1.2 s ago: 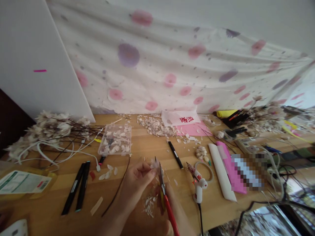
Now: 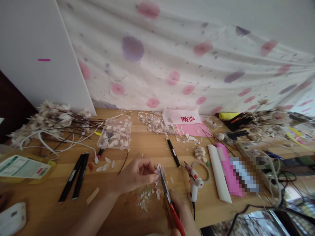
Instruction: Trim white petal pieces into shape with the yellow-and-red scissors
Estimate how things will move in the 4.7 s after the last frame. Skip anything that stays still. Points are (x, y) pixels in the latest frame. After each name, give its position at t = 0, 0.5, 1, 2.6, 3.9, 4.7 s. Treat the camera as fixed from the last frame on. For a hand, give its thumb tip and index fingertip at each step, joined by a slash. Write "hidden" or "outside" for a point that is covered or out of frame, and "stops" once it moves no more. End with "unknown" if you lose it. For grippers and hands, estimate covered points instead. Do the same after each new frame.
yellow-and-red scissors: (168, 197) (169, 200) (167, 199) (156, 195) (154, 196) (167, 178)
white petal piece: (157, 171) (158, 175) (150, 175) (144, 178) (141, 176) (149, 185)
left hand: (162, 178)/(151, 178) (161, 181)/(149, 178) (154, 178)/(145, 181) (145, 184)/(145, 184) (145, 180)/(140, 182) (148, 187)/(154, 182)
right hand: (169, 226)/(167, 214) (167, 221)/(166, 215) (186, 232)/(161, 214) (154, 222)/(154, 206) (154, 231)/(151, 180) (151, 187)/(152, 189)

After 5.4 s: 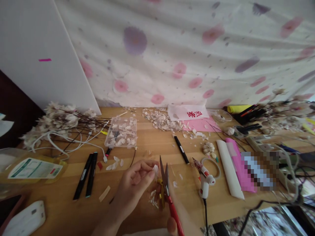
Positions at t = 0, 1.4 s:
white petal piece: (156, 169) (156, 176)
left hand: (156, 169)/(151, 177) (158, 176)/(158, 180)
right hand: (157, 196)/(156, 184) (168, 230)/(153, 186)

